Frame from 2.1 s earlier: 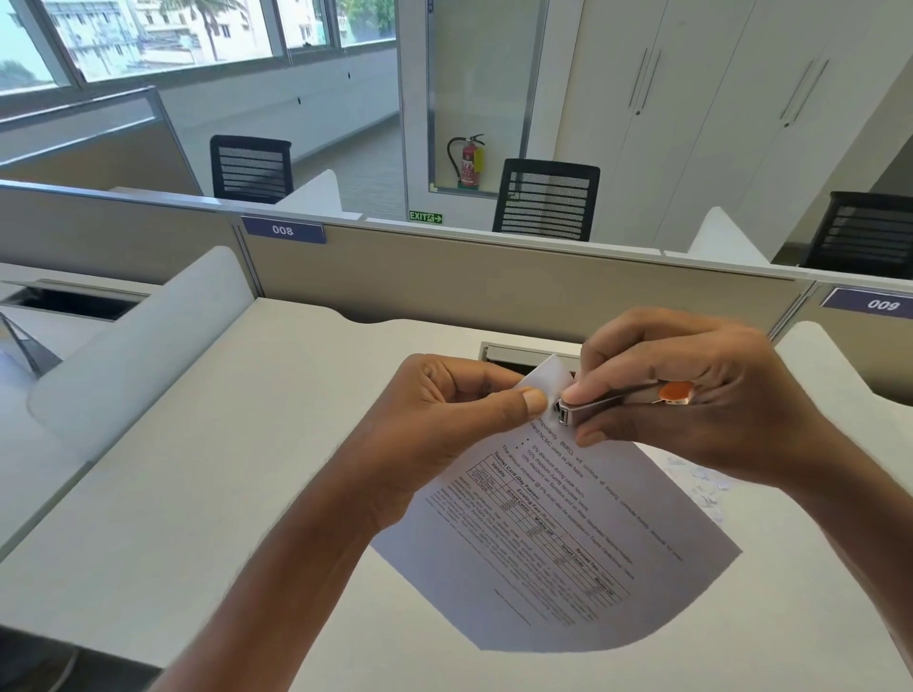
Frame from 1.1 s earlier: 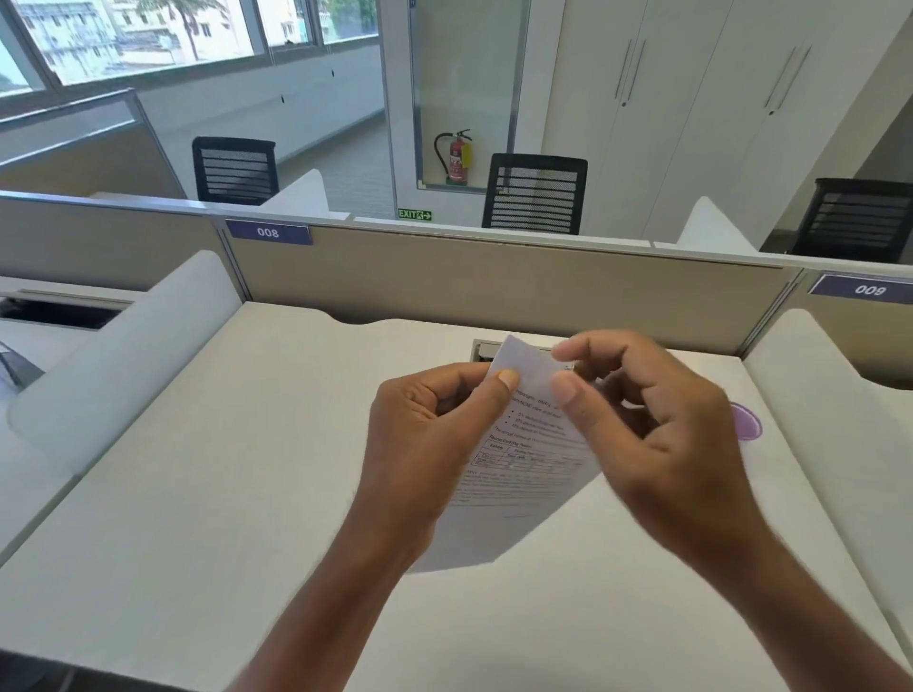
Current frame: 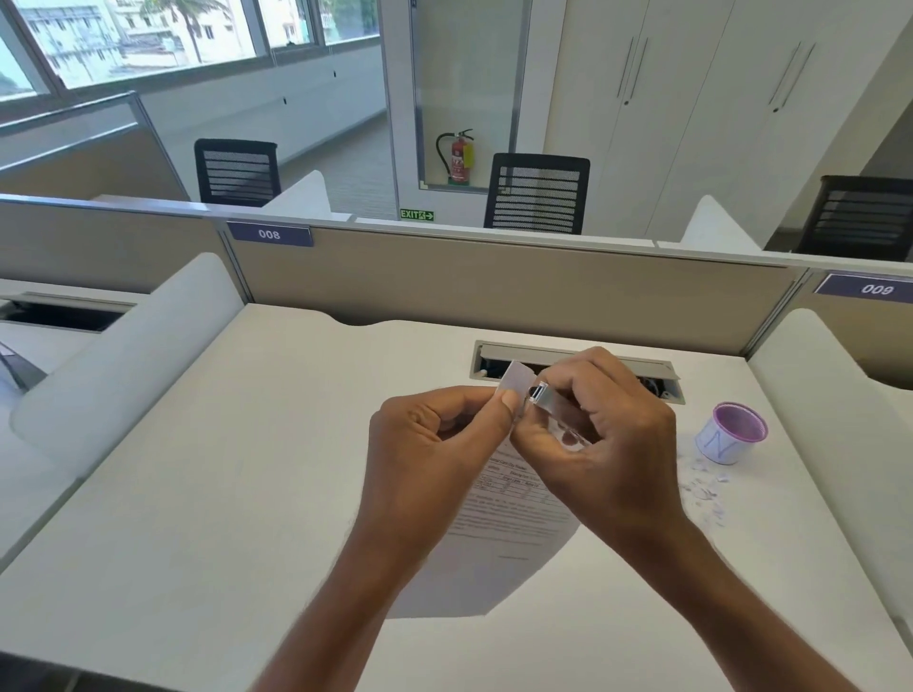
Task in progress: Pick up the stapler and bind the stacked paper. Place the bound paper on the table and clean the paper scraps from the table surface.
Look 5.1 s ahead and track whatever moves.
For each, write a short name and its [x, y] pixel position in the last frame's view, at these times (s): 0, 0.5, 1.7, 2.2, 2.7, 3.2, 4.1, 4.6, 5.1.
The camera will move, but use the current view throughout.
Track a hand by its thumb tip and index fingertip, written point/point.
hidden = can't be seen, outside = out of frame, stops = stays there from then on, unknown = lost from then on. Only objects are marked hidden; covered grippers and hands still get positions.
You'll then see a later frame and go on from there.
stack of printed white paper: [496, 521] [357, 527] [520, 469] [539, 459] [523, 454] [486, 440] [485, 430] [506, 447] [509, 448]
metal stapler with orange tips: [562, 410] [586, 461] [771, 491] [739, 498] [682, 467] [597, 460] [610, 450] stops
left hand: [504, 396]/[528, 404] [515, 416]/[521, 403] [488, 399]/[512, 393] [500, 394]/[522, 389] [483, 393]/[506, 384] [452, 388]/[472, 381] [437, 393]/[442, 386] [467, 437]/[468, 425] [470, 441]/[470, 423]
right hand: [528, 398]/[543, 407] [535, 422]/[538, 423] [745, 464]/[750, 469] [714, 481]/[720, 484] [672, 464]/[673, 467] [599, 464]/[600, 471] [532, 427]/[535, 409] [537, 453]/[543, 431] [533, 462]/[539, 440]

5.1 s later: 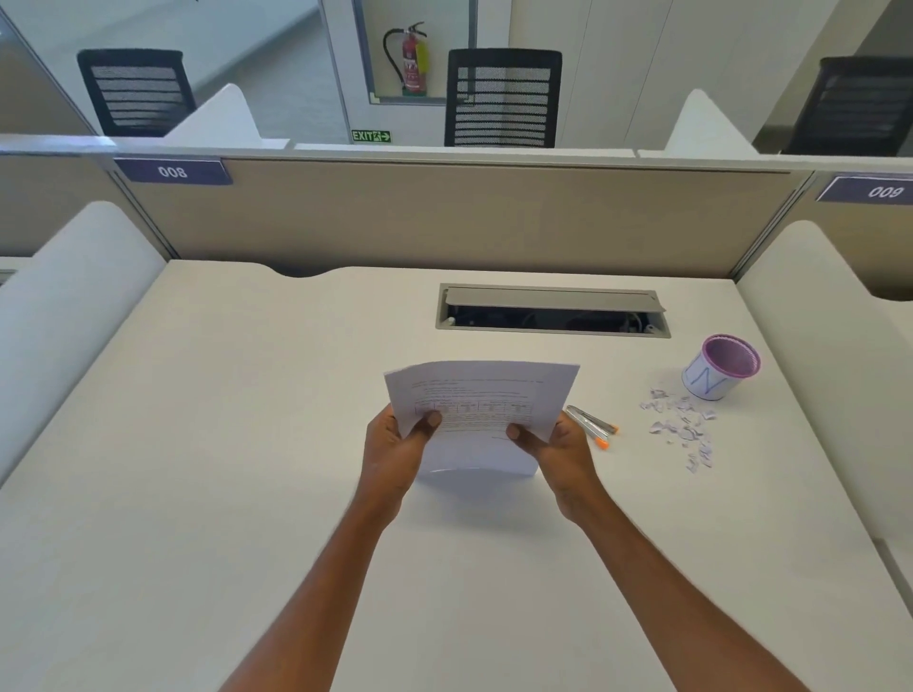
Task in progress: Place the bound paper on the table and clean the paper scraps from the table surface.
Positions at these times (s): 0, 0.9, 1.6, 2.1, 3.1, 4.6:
stack of printed white paper: [479, 417] [466, 422] [438, 394] [462, 401] [489, 447] [478, 444]
left hand: [434, 413]/[432, 393] [421, 409]/[421, 392] [371, 375]/[378, 367] [351, 378]/[383, 366] [422, 433]/[425, 425] [417, 386]/[414, 385]
right hand: [508, 430]/[513, 403] [519, 419]/[517, 404] [529, 445]/[526, 431] [528, 405]/[532, 383] [541, 461]/[553, 431] [526, 399]/[525, 392]

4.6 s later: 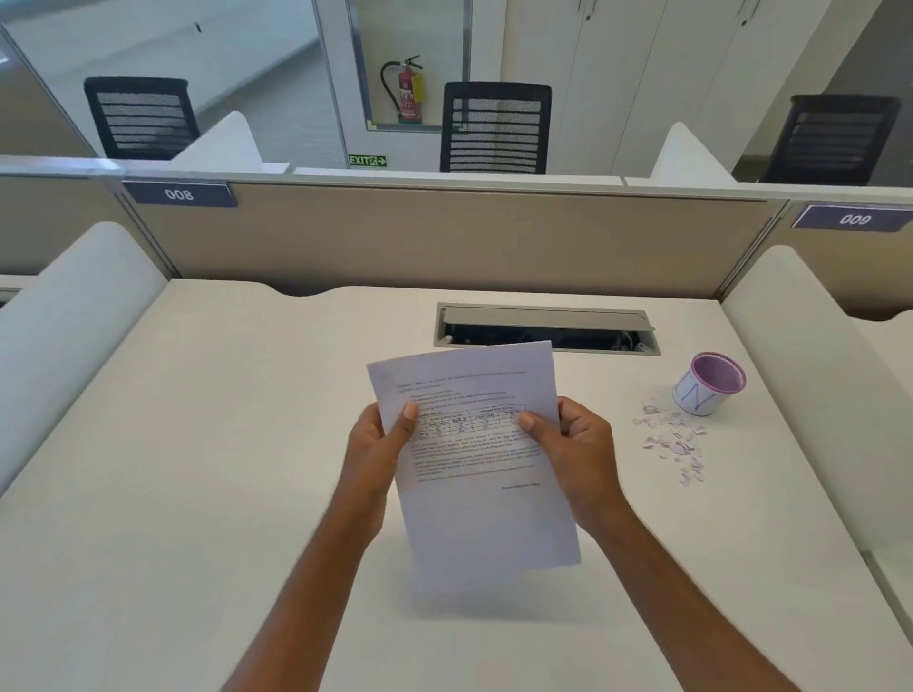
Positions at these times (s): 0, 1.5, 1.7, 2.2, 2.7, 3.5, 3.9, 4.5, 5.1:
stack of printed white paper: [479, 457] [456, 467] [456, 466] [475, 475] [479, 488] [482, 483] [478, 483] [465, 473] [462, 475]
metal stapler with orange tips: hidden [575, 432] [578, 427] [539, 344] [492, 371] [484, 374] [485, 368] [480, 362] [474, 363]
left hand: [420, 401]/[417, 400] [414, 408]/[417, 421] [417, 407]/[421, 419] [445, 416]/[443, 436] [460, 415]/[449, 443] [468, 409]/[457, 440] [462, 414]/[454, 439] [480, 402]/[462, 396] [472, 390]/[462, 408]
right hand: [525, 413]/[524, 406] [578, 444]/[584, 438] [576, 430]/[577, 430] [551, 345]/[538, 331] [495, 372]/[493, 355] [485, 373]/[484, 358] [486, 366]/[485, 352] [482, 362]/[482, 345] [474, 363]/[474, 351]

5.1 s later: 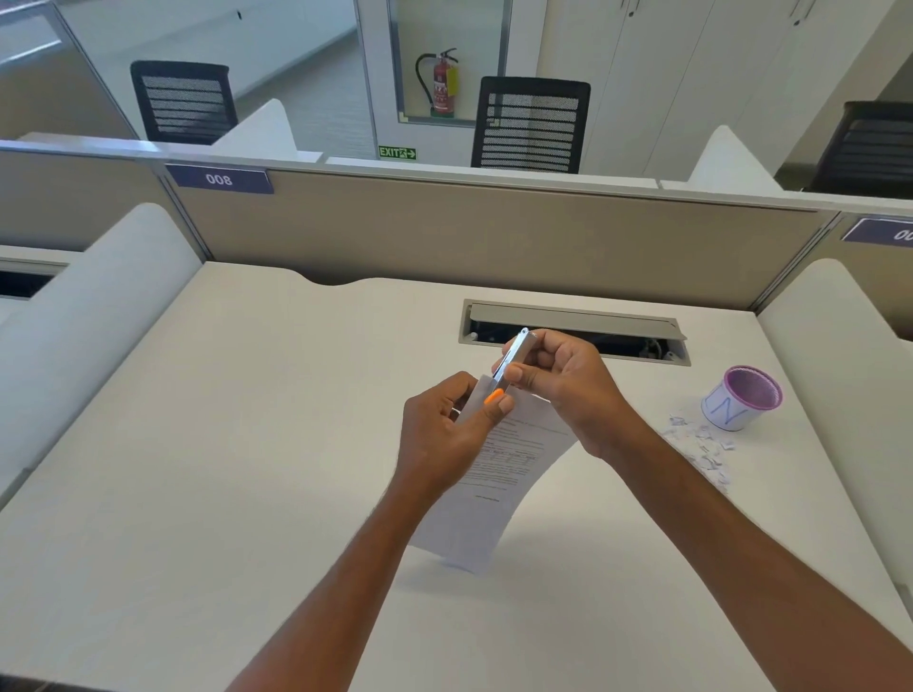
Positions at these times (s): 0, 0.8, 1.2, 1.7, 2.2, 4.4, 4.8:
stack of printed white paper: [489, 475] [492, 473] [479, 468] [463, 472] [476, 460] [415, 514] [414, 512]
metal stapler with orange tips: [508, 364] [552, 330] [561, 376] [553, 398] [561, 399] stops
left hand: [504, 391]/[492, 408] [461, 393]/[469, 402] [451, 396]/[451, 395] [443, 404]/[445, 404] [452, 396]/[451, 394] unknown
right hand: [507, 363]/[507, 351] [555, 331]/[550, 307] [562, 385]/[556, 372] [564, 399]/[555, 395] [517, 358]/[515, 358] [463, 423]/[456, 398] unknown

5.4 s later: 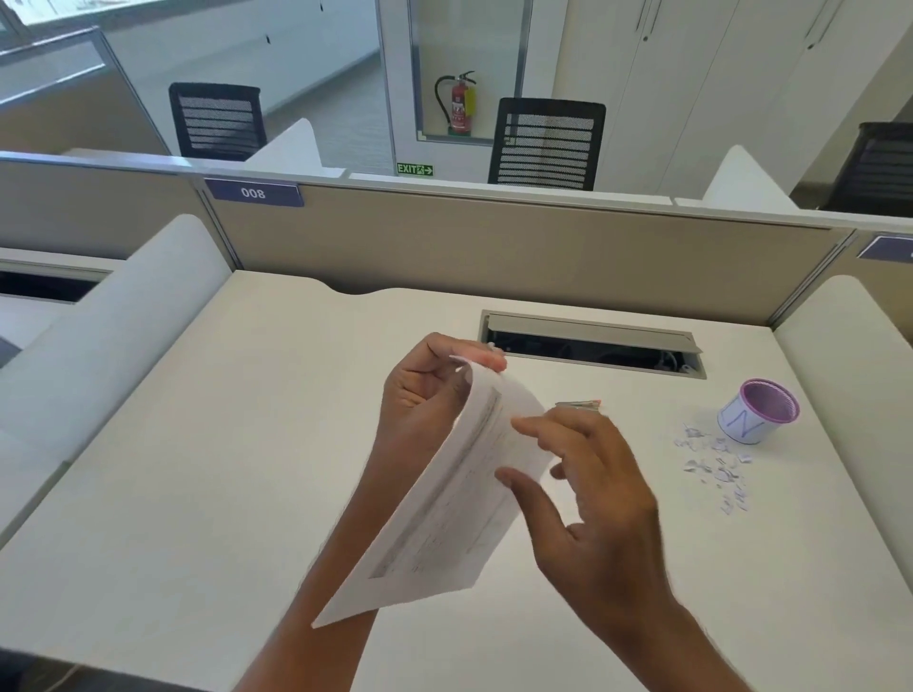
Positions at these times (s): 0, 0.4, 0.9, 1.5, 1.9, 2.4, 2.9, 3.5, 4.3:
stack of printed white paper: [449, 492] [483, 433] [492, 446] [485, 410] [455, 383] [438, 359] [428, 356] stops
left hand: [498, 358]/[496, 349] [443, 331]/[443, 325] [388, 333]/[398, 332] [415, 426]/[428, 406] [396, 405]/[385, 368] [381, 376]/[371, 341] [381, 367]/[374, 337] [391, 378]/[377, 368] [397, 370]/[377, 352]
right hand: [513, 467]/[528, 422] [459, 605]/[497, 480] [566, 494]/[571, 475] [545, 433]/[551, 403] [518, 413]/[521, 397] [491, 380]/[488, 366] [470, 376]/[464, 367] [456, 383]/[467, 382] [465, 381]/[479, 371]

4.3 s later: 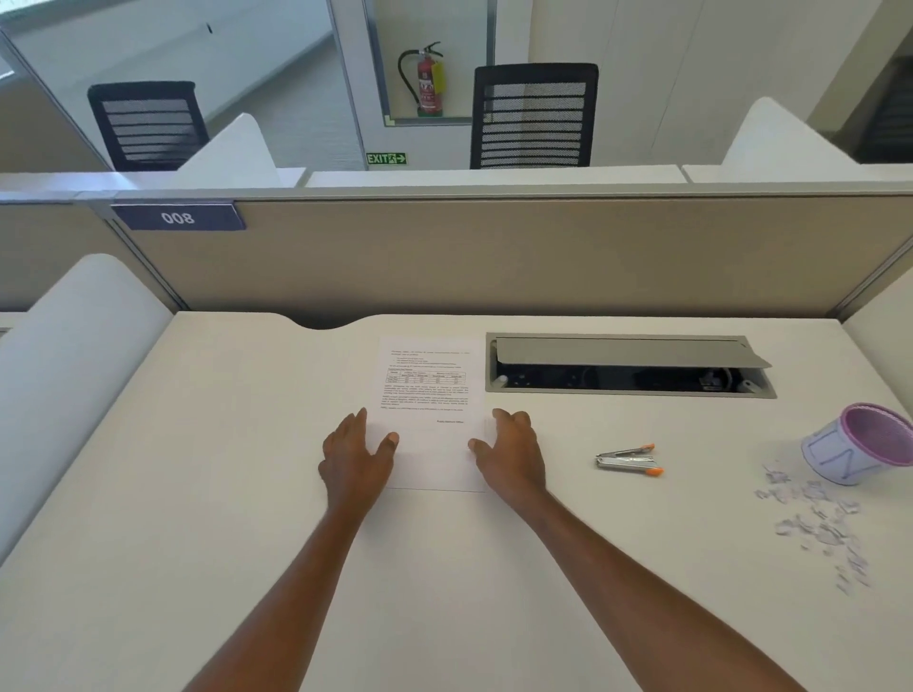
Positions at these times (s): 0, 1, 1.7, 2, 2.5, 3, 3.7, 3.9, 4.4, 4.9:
small paper scraps: [816, 522] [816, 522] [809, 517] [808, 513] [825, 507] outside [852, 528] [852, 528] [852, 528] [837, 531]
left hand: [389, 435]/[360, 411] [764, 462]/[743, 421] [789, 540]/[776, 463] [802, 523]/[807, 516] [816, 520]/[826, 502] outside [905, 338]/[900, 404] [863, 340]/[877, 392] [787, 500]/[783, 452] [812, 536]/[795, 479]
right hand: [477, 439]/[493, 422] [766, 476]/[798, 456] [828, 568]/[858, 524] [802, 538]/[818, 507] [825, 530]/[831, 501] [909, 457]/[903, 442] outside outside [858, 520]/[841, 498] [810, 547]/[812, 506]

